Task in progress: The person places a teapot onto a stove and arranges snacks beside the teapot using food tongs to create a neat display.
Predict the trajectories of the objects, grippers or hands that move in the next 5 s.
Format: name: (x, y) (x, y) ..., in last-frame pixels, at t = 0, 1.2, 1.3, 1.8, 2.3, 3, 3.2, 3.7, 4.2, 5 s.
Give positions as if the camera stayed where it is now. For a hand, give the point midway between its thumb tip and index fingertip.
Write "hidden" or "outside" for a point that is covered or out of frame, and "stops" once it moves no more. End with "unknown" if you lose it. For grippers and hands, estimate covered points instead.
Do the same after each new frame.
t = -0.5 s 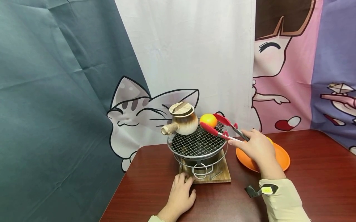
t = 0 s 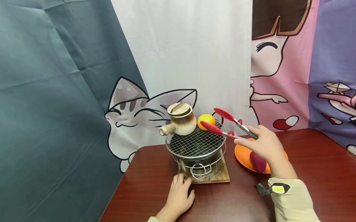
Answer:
red-tipped metal food tongs: (234, 128) (281, 141) (281, 142) (283, 152) (283, 153) (281, 146) (279, 142) (273, 137) (263, 136) (248, 138)
orange: hidden (261, 144) (261, 144) (261, 144) (262, 143) (259, 136) (256, 133) (248, 128) (236, 127) (220, 131)
right hand: (241, 134) (289, 146) (291, 148) (294, 157) (293, 159) (290, 150) (287, 147) (281, 141) (273, 140) (257, 143)

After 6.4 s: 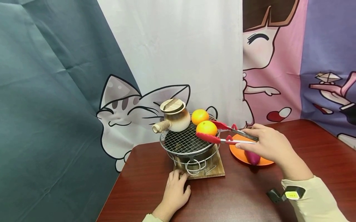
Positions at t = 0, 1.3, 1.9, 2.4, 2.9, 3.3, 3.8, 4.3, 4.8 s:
red-tipped metal food tongs: (231, 135) (252, 124) (270, 129) (271, 141) (273, 148) (274, 152) (273, 152) (273, 146) (271, 139)
purple sweet potato: (253, 156) (253, 156) (253, 156) (253, 156) (253, 156) (253, 154) (251, 152) (248, 145) (243, 135)
right hand: (240, 138) (261, 130) (281, 132) (282, 147) (286, 152) (286, 155) (285, 155) (285, 150) (282, 143)

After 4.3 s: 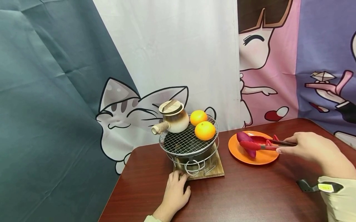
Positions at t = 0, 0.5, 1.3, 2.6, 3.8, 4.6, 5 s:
red-tipped metal food tongs: (270, 145) (268, 137) (261, 130) (211, 139) (199, 144) stops
purple sweet potato: (246, 144) (241, 134) (228, 125) (182, 135) (176, 140) (178, 142) (180, 140)
right hand: (282, 149) (279, 142) (273, 135) (221, 144) (208, 149) stops

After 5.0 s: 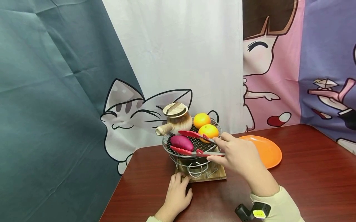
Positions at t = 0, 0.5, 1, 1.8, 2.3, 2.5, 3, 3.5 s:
red-tipped metal food tongs: (202, 146) (213, 137) (241, 124) (282, 129) (295, 139) (299, 142) (303, 148) hidden
right hand: (210, 151) (220, 142) (249, 132) (293, 135) (308, 146) (312, 150) (316, 156) unknown

